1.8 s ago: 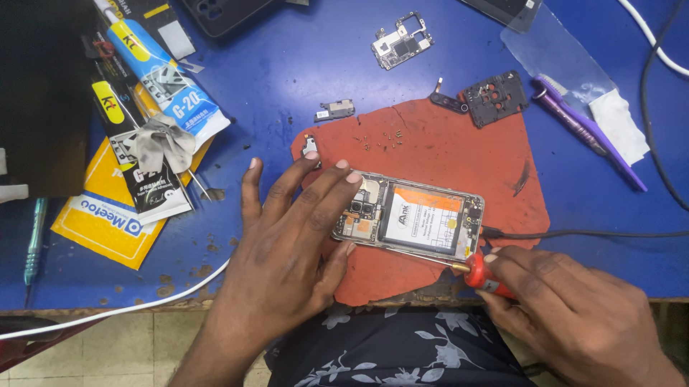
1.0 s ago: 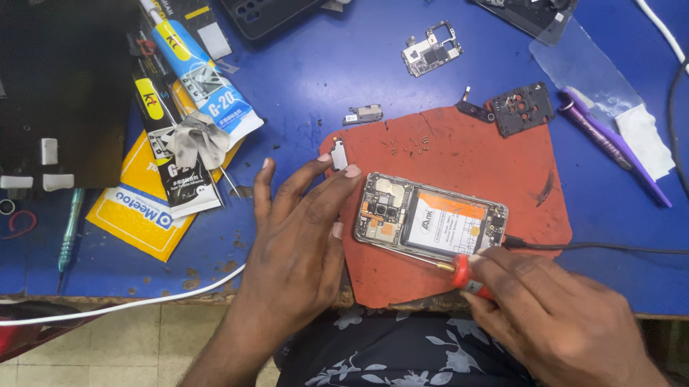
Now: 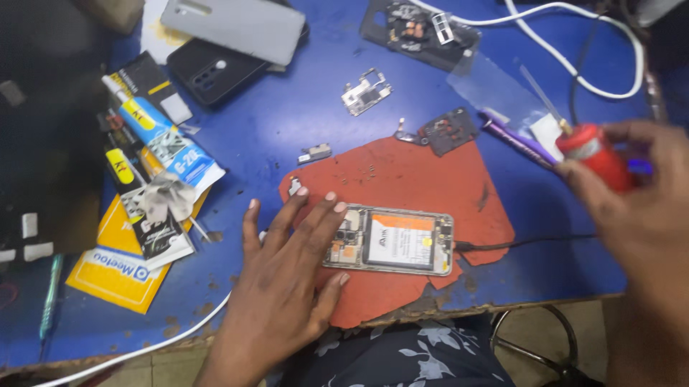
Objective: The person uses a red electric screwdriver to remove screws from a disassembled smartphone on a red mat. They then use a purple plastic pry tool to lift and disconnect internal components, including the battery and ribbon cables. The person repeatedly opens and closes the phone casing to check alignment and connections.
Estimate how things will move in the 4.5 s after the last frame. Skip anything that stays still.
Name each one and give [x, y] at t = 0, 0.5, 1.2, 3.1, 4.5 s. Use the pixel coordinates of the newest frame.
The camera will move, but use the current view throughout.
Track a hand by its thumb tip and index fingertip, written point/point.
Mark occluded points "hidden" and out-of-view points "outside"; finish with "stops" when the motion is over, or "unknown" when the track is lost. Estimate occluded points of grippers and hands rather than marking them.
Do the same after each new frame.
red electric rotary tool: [599, 159] [596, 106] [583, 127] stops
left hand: [339, 277]/[335, 205] [352, 287]/[339, 219] [328, 304]/[330, 284] outside [335, 286]/[303, 216]
right hand: [560, 164]/[611, 138] [571, 112]/[607, 79] [492, 275]/[502, 270] [448, 283]/[454, 277] [344, 230]/[337, 216]

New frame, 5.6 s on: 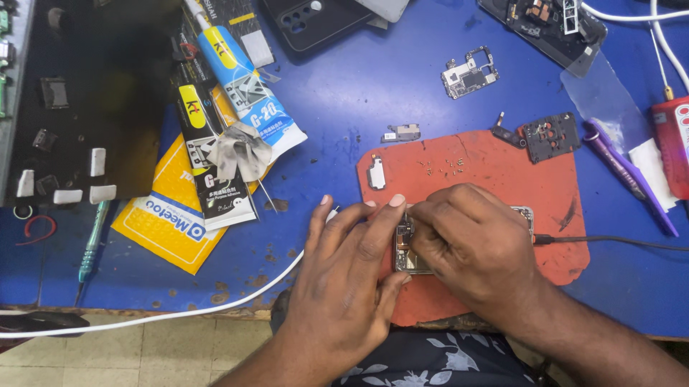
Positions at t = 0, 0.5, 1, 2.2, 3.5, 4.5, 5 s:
left hand: [402, 279]/[394, 199] [403, 280]/[396, 198] [403, 278]/[393, 197] [394, 279]/[392, 197] [392, 274]/[395, 197] [383, 283]/[395, 200] [383, 268]/[388, 196]
right hand: [416, 228]/[418, 210] [420, 229]/[415, 216] [417, 240]/[417, 223] [405, 270]/[406, 243] [405, 276]/[404, 252] [414, 280]/[407, 259] [436, 306]/[412, 277]

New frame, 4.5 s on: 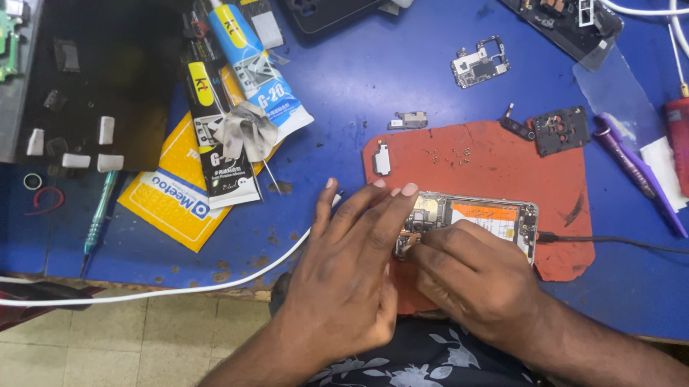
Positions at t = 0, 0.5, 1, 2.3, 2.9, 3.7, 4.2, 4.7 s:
disassembled smartphone: [467, 228] [464, 231] [463, 233] [483, 232] [483, 232] [484, 229] [478, 221] [469, 236]
purple toothbrush: [641, 171] [641, 171] [641, 171] [641, 171] [645, 168] [498, 262] [591, 234] [485, 211]
white cloth wipe: [664, 172] [664, 172] [664, 172] [664, 172] [664, 172] [524, 255] [648, 248] outside
left hand: [386, 272]/[404, 187] [387, 257]/[397, 183] [388, 260]/[396, 181] [358, 227]/[383, 219] [396, 229]/[405, 210] [386, 256]/[422, 212] [400, 264]/[431, 235] [426, 268]/[428, 186]
right hand: [418, 271]/[412, 249] [438, 298]/[416, 267] [481, 300]/[455, 275] [619, 285]/[638, 275] outside [537, 298]/[533, 266] [651, 272]/[659, 260] [511, 241]/[516, 225]

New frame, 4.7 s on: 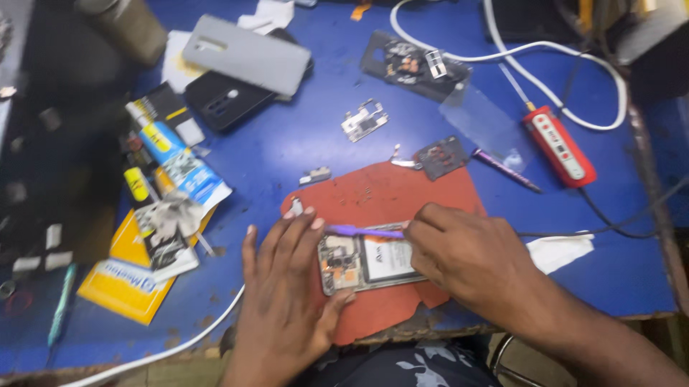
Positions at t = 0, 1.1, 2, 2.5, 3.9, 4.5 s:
purple toothbrush: [393, 233] [513, 232] [521, 271] [534, 250] [503, 146] [503, 146]
left hand: [350, 294]/[317, 225] [351, 292]/[329, 223] [355, 289]/[328, 220] [354, 290]/[329, 220] [359, 294]/[361, 247] [409, 301]/[413, 258]
right hand: [412, 254]/[414, 239] [541, 247]/[546, 239] [550, 288]/[558, 275] [559, 263]/[565, 249] [487, 220]/[483, 204] [490, 192]/[493, 181]

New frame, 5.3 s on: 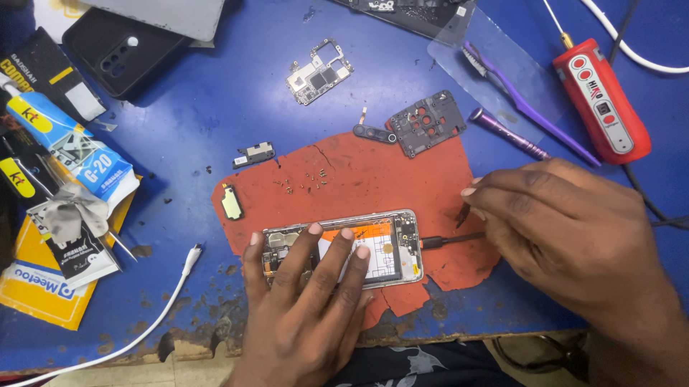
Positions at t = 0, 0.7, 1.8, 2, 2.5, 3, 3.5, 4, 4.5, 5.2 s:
disassembled smartphone: [341, 253] [335, 255] [333, 263] [332, 262] [334, 258] [333, 257] [334, 258] [334, 257] [333, 260] [322, 309]
black charging cable: [474, 235] [582, 236] [581, 236] [582, 237] [583, 241] [588, 243] [580, 244] [665, 224] stops
left hand: [365, 297]/[361, 254] [366, 295]/[375, 253] [365, 308]/[380, 270] [364, 310]/[381, 271] [363, 303]/[370, 262] [368, 303]/[361, 254] [363, 302]/[357, 253] [365, 297]/[357, 249] [362, 302]/[357, 256] [278, 337]/[257, 322]
right hand: [473, 207]/[475, 193] [426, 265]/[438, 247] [421, 269]/[439, 254] [420, 270]/[439, 255] [424, 270]/[437, 252] [428, 270]/[437, 250] [417, 280]/[398, 260] [425, 276]/[401, 253] [420, 279]/[405, 258] [482, 234]/[469, 230]

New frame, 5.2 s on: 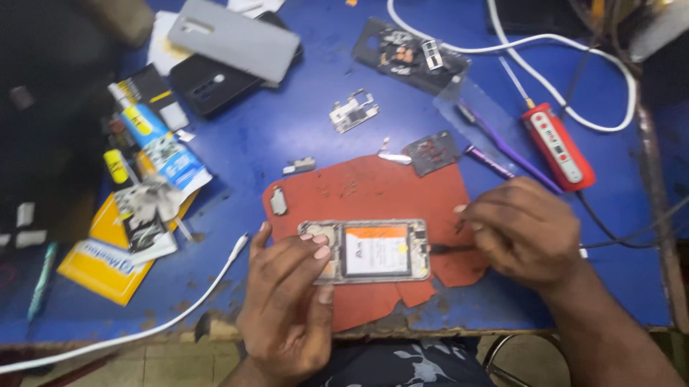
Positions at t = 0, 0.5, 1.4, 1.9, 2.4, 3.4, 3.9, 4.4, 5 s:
disassembled smartphone: [364, 252] [364, 257] [391, 169] [386, 171] [386, 170] [390, 177] [395, 175] [391, 176] [394, 181]
left hand: [325, 281]/[319, 252] [242, 273]/[220, 250] [377, 170]/[374, 117] [378, 167]/[378, 131] [381, 166]/[370, 112] [379, 163]/[377, 145] [380, 164]/[378, 146] [380, 165]/[377, 151] [379, 162]/[383, 154]
right hand: [478, 218]/[468, 210] [390, 295]/[374, 225] [420, 196]/[406, 167] [420, 199]/[415, 147] [420, 201]/[424, 142] [414, 208]/[419, 168] [416, 207]/[418, 167] [415, 207]/[415, 165] [416, 213]/[413, 162]

